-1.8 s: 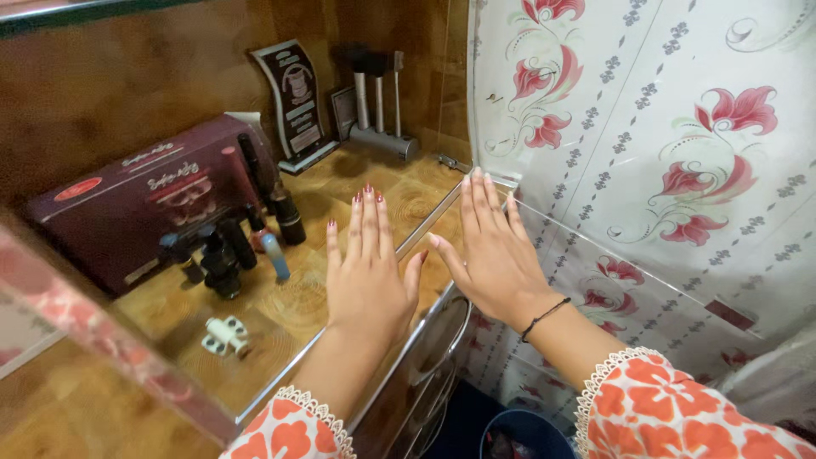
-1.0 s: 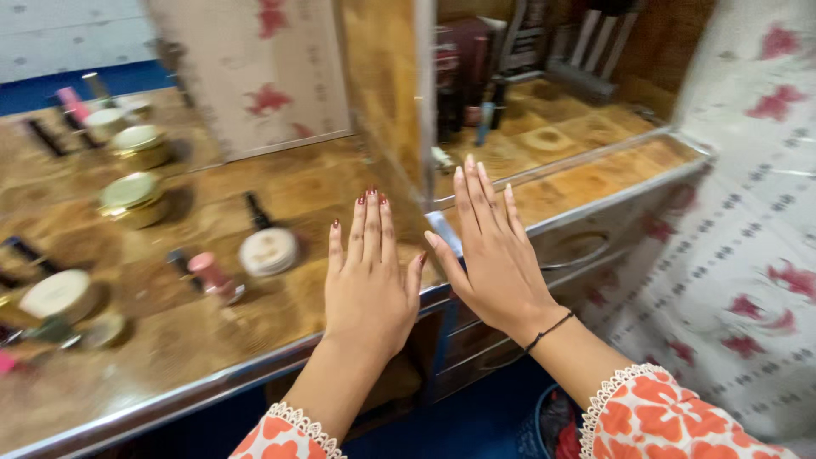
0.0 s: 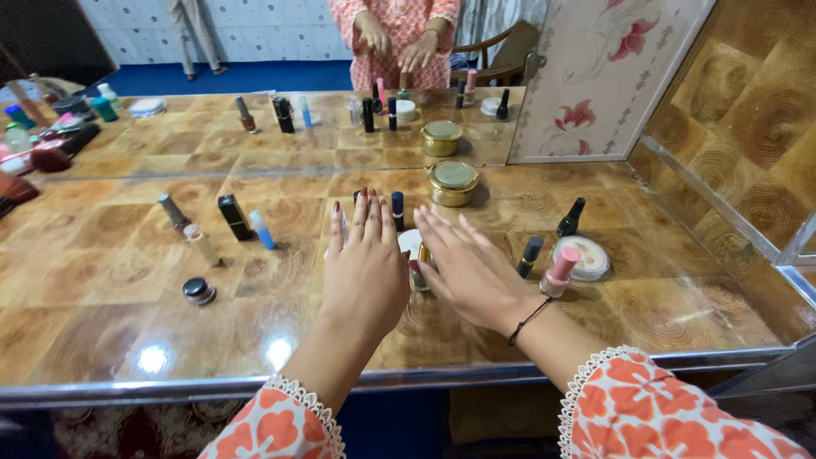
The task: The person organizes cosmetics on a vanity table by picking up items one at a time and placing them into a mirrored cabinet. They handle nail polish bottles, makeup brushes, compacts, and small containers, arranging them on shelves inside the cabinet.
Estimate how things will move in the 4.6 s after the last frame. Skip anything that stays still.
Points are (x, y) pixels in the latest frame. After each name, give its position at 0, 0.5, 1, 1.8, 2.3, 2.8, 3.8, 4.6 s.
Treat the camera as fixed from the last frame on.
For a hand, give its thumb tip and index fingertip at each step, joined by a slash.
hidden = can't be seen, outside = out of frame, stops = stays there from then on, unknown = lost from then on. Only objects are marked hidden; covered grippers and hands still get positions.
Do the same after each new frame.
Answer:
green nail polish bottle with gold cap: (420, 270) (420, 270) (467, 238) outside outside outside outside outside
left hand: (405, 257)/(380, 201) (397, 268)/(398, 246) (459, 243)/(451, 230) outside outside outside outside/(798, 172) (804, 198)/(789, 183)
right hand: (420, 265)/(420, 210) (427, 267)/(415, 248) (468, 233)/(468, 219) outside outside outside outside outside

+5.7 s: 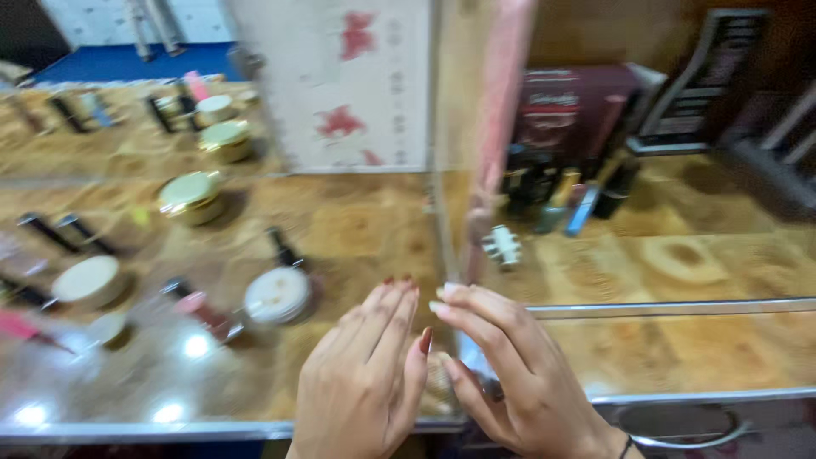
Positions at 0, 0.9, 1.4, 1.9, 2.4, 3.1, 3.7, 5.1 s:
brown nail polish bottle with grey cap: hidden hidden outside outside outside outside outside (468, 327)
left hand: (419, 345)/(411, 286) outside outside outside outside outside outside (450, 332)/(453, 319)
right hand: (447, 360)/(447, 303) outside outside outside outside outside outside (460, 326)/(455, 288)

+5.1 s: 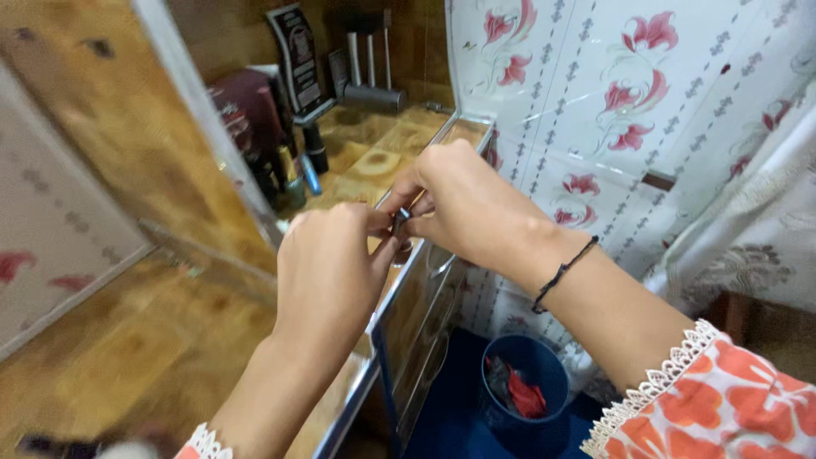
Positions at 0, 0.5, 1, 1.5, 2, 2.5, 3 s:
brown nail polish bottle with grey cap: (400, 236) (363, 160) (334, 136) (320, 123) (319, 123) hidden hidden
left hand: (401, 240)/(392, 237) (360, 166)/(348, 164) (336, 137)/(326, 142) (324, 125)/(318, 133) (321, 124)/(315, 130) (315, 131)/(316, 129) (381, 107)/(357, 68)
right hand: (407, 226)/(381, 212) (366, 155)/(355, 143) (337, 128)/(326, 120) (326, 116)/(314, 105) (322, 119)/(308, 105) (331, 117)/(312, 92) (384, 97)/(389, 69)

